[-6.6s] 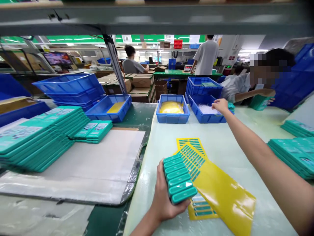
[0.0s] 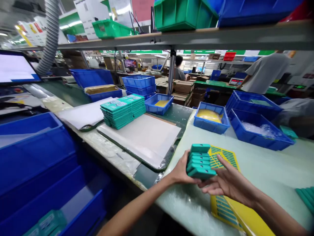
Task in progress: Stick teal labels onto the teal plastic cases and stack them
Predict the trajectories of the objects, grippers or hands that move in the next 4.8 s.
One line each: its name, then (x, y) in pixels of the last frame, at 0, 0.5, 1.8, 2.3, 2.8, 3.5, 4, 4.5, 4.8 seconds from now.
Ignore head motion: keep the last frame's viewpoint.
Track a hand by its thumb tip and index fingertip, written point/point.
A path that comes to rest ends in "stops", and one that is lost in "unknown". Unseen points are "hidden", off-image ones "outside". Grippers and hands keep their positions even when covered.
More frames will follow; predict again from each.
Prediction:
stack of teal plastic cases: (200, 162) (196, 167) (200, 160) (199, 156) (207, 158) (208, 159) stops
yellow sheet of teal labels: (238, 200) (238, 200) (238, 200) (238, 200) (245, 196) (242, 197) (242, 194) (232, 185) (232, 185)
right hand: (210, 157)/(199, 171) (192, 172)/(195, 148) (195, 174)/(207, 140) (202, 174)/(205, 142) (248, 181)/(245, 178) (238, 175)/(237, 177) (238, 172)/(238, 175) (248, 168)/(254, 174) (220, 161)/(225, 167)

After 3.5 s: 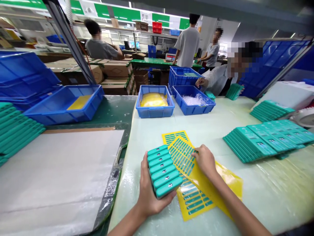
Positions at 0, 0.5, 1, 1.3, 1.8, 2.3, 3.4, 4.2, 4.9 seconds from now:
yellow sheet of teal labels: (202, 176) (203, 180) (196, 210) (196, 210) (196, 210) (196, 210) (196, 210) (196, 210) (206, 180)
left hand: (174, 188)/(146, 154) (176, 189)/(147, 154) (178, 193)/(147, 155) (180, 193)/(146, 155) (182, 193)/(146, 157) (182, 195)/(146, 157) (181, 193)/(147, 157) (181, 193)/(147, 157) (180, 190)/(148, 156)
right hand: (194, 153)/(194, 156) (194, 154)/(194, 157) (202, 160)/(207, 160) (174, 187)/(183, 186) (174, 185)/(182, 188) (172, 187)/(177, 190) (176, 178)/(175, 174) (171, 178)/(167, 162) (191, 167)/(191, 168)

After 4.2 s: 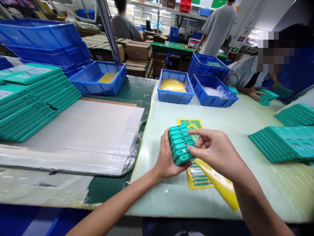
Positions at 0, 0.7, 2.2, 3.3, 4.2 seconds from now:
yellow sheet of teal labels: (211, 172) (214, 162) (213, 168) stops
right hand: (189, 146)/(185, 135) (201, 150)/(200, 151) (192, 138)/(194, 143) (197, 138)/(198, 136) (185, 134)/(184, 127)

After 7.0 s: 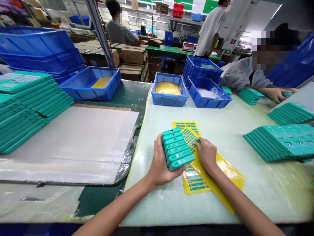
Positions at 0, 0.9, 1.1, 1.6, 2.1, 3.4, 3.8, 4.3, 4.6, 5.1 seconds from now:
right hand: (196, 142)/(196, 142) (174, 135)/(179, 138) (174, 136)/(178, 137) (173, 136)/(176, 138) (190, 119)/(192, 117) (175, 133)/(173, 135) (175, 135)/(174, 127) (171, 134)/(169, 135) (189, 134)/(187, 134) (194, 151)/(192, 149)

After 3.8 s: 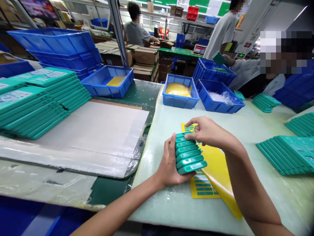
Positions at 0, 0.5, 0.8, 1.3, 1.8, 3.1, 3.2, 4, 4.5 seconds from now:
yellow sheet of teal labels: (217, 170) (217, 170) (217, 170) (218, 171) (223, 175) stops
right hand: (186, 136)/(184, 128) (184, 135)/(180, 135) (200, 136)/(197, 136) (202, 154)/(200, 152) (208, 146)/(207, 145) (182, 129)/(191, 131) (185, 125)/(189, 130) (179, 126)/(180, 128) (190, 125)/(192, 130)

